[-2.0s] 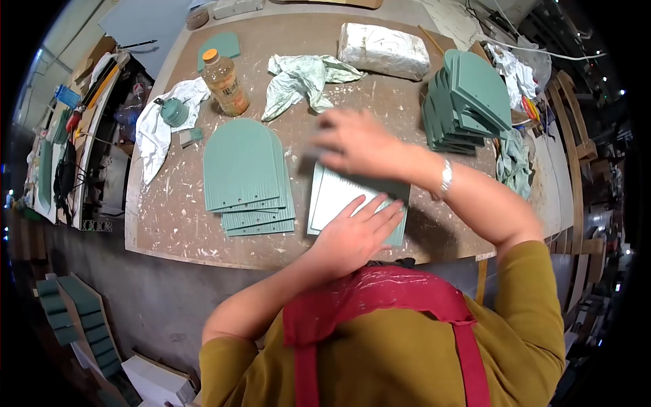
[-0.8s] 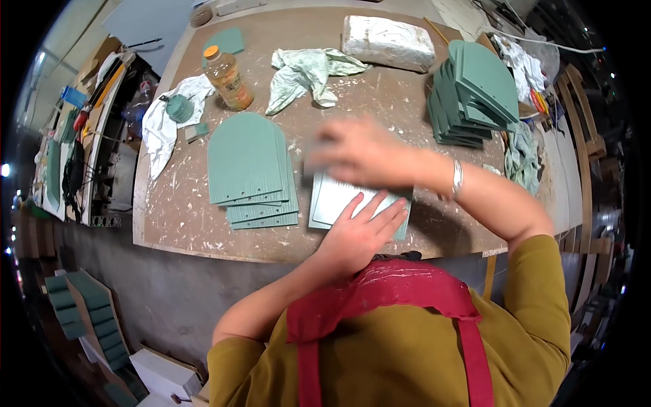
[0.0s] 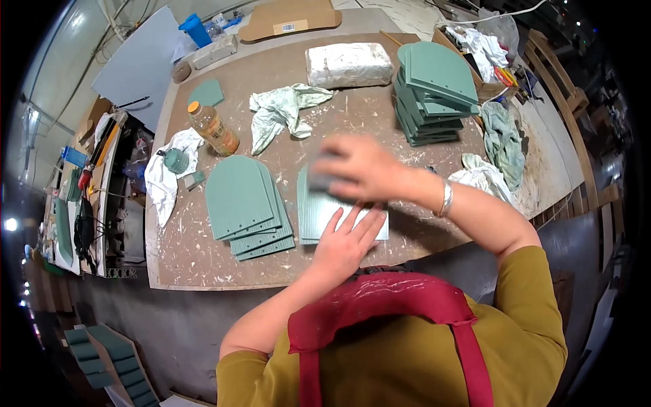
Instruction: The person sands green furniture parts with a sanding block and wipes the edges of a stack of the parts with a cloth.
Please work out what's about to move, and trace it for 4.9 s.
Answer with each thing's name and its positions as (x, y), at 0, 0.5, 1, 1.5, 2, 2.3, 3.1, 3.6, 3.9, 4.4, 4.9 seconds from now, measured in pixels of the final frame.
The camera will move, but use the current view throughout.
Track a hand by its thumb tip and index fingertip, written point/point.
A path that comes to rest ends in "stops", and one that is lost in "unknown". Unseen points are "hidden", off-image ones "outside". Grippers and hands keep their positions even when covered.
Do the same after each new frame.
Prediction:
gray sanding block: (321, 175) (335, 143) (393, 133) (388, 161) (388, 176) (364, 144) (373, 167) (314, 145) (325, 134) (333, 130) (291, 213)
green arched panel: (346, 202) (346, 194) (350, 191) (305, 176) (238, 194) stops
left hand: (372, 243)/(380, 214) (373, 240)/(381, 218) (386, 237)/(392, 208) (254, 184)/(260, 172) (333, 155)/(322, 133) (336, 152)/(331, 138) (331, 156)/(328, 145) (383, 248)/(384, 207) (388, 238)/(388, 201) (382, 236)/(384, 204) (383, 238)/(385, 205)
right hand: (334, 186)/(319, 172) (343, 161)/(331, 147) (392, 141)/(391, 120) (390, 155)/(385, 143) (390, 193)/(389, 160) (361, 162)/(360, 136) (370, 187)/(370, 158) (315, 162)/(312, 149) (328, 143)/(325, 130) (337, 146)/(323, 125) (312, 221)/(290, 219)

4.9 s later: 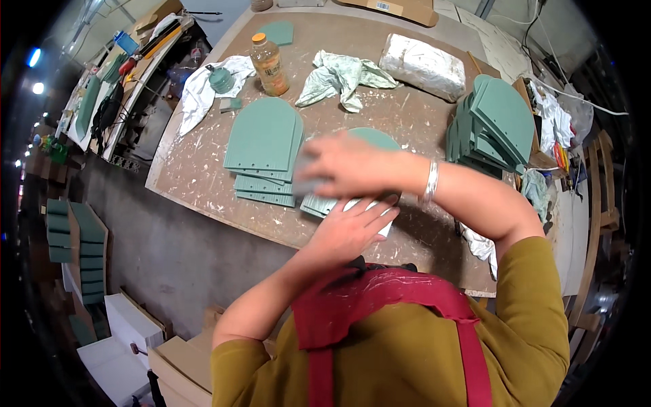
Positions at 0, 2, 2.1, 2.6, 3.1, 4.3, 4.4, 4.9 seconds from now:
gray sanding block: (306, 175) (416, 202) (431, 204) (403, 155) (397, 160) (314, 157) (315, 159) (300, 195)
green arched panel: (366, 153) (273, 141) (279, 141) (264, 133) stops
left hand: (378, 241)/(395, 212) (259, 106)/(261, 97) (281, 107)/(283, 89) (381, 145)/(378, 137) (370, 144)/(370, 137) (375, 247)/(392, 219) (376, 248)/(394, 221) (378, 249)/(397, 223)
right hand: (321, 192)/(302, 180) (424, 199)/(428, 188) (439, 199)/(443, 186) (393, 179)/(402, 154) (387, 175)/(396, 150) (324, 171)/(316, 150) (323, 180)/(310, 159) (313, 209)/(300, 198)

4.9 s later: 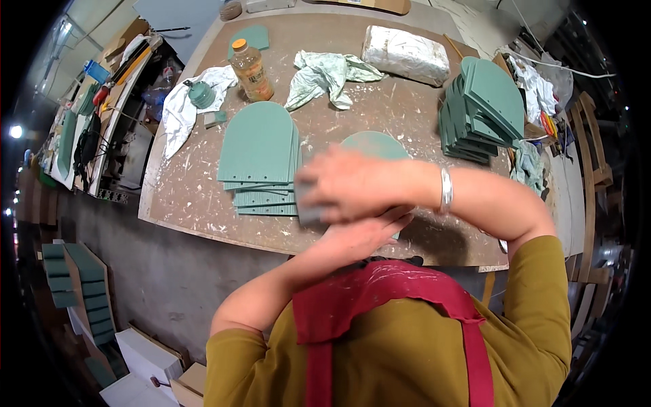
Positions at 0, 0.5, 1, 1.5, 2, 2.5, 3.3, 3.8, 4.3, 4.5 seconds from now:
gray sanding block: (308, 201) (358, 105) (307, 202) (410, 126) (424, 193) (425, 190) (414, 227) (412, 178) (408, 151) (413, 134)
green arched panel: (370, 153) (370, 153) (370, 153) (370, 153) (361, 181) (324, 148) (258, 143) stops
left hand: (394, 243)/(409, 214) (393, 241)/(410, 213) (391, 243)/(407, 214) (392, 242)/(399, 199) (330, 194)/(319, 172) (291, 146)/(289, 118) (386, 155)/(377, 131) (377, 146)/(375, 135) (380, 247)/(404, 205) (385, 245)/(407, 205)
right hand: (325, 214)/(309, 204) (364, 122)/(359, 112) (320, 191)/(312, 180) (411, 133)/(406, 112) (445, 184)/(422, 176) (449, 183)/(420, 171) (405, 250)/(407, 220) (402, 195)/(407, 168) (406, 164)/(410, 139) (411, 139)/(409, 122)

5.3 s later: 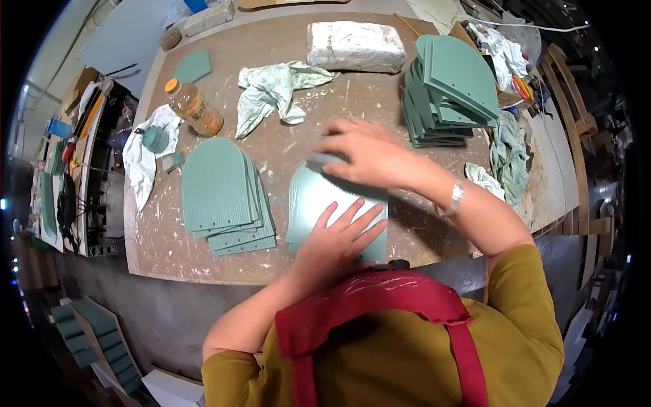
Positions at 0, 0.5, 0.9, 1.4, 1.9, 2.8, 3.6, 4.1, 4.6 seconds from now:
gray sanding block: (324, 158) (303, 140) (293, 188) (285, 178) (285, 190) (408, 142) (400, 177) (391, 239) (378, 232)
green arched panel: (338, 206) (344, 203) (342, 206) (344, 204) (342, 207) (306, 186) (203, 183) (217, 187) (217, 187)
left hand: (366, 265)/(383, 222) (376, 267)/(388, 227) (370, 261)/(385, 232) (372, 257)/(392, 231) (376, 259)/(389, 231) (290, 216)/(286, 198) (220, 205)/(218, 176) (354, 160)/(349, 136) (345, 154)/(338, 145)
right hand: (326, 167)/(319, 146) (309, 151)/(302, 136) (303, 197)/(289, 184) (301, 192)/(286, 183) (304, 205)/(290, 200) (406, 140)/(401, 120) (401, 180)/(398, 160) (387, 263)/(385, 238) (375, 253)/(366, 229)

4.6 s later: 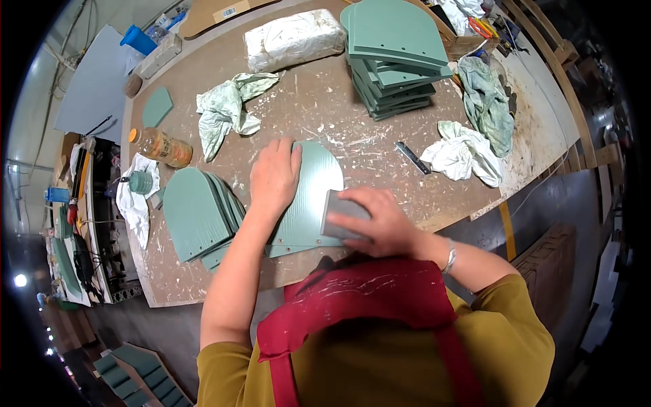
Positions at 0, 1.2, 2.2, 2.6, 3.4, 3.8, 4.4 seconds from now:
gray sanding block: (346, 218) (351, 139) (254, 190) (263, 239) (344, 116) (338, 145) (338, 137)
left hand: (298, 150)/(290, 143) (332, 236)/(328, 194) (349, 249)/(355, 217) (352, 253)/(357, 222) (312, 240)/(311, 215) (266, 221)/(250, 202) (294, 174)/(276, 149)
right hand: (350, 240)/(330, 219) (351, 147)/(347, 123) (271, 202)/(256, 195) (273, 223)/(258, 217) (339, 110)/(331, 99) (336, 136)/(328, 130) (341, 168)/(332, 141)

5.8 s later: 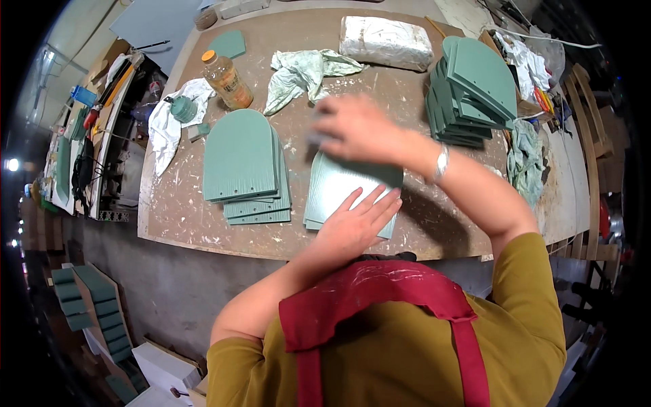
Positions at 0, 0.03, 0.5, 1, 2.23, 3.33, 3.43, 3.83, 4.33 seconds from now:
gray sanding block: (320, 128) (310, 156) (318, 143) (412, 120) (388, 216) (363, 146) (394, 157) (367, 127) (336, 133)
green arched panel: (352, 184) (352, 184) (352, 184) (243, 119) (250, 146) stops
left hand: (379, 240)/(396, 202) (379, 240)/(396, 202) (377, 234)/(395, 207) (182, 132)/(194, 124) (354, 165)/(348, 135) (296, 182)/(296, 159) (332, 221)/(334, 193) (353, 240)/(381, 208) (366, 243)/(386, 213)
right hand: (320, 159)/(312, 150) (317, 166)/(308, 156) (326, 158)/(316, 144) (415, 117)/(408, 100) (386, 235)/(381, 212) (356, 166)/(362, 137) (385, 175)/(394, 145) (368, 139)/(365, 121) (337, 144)/(336, 132)

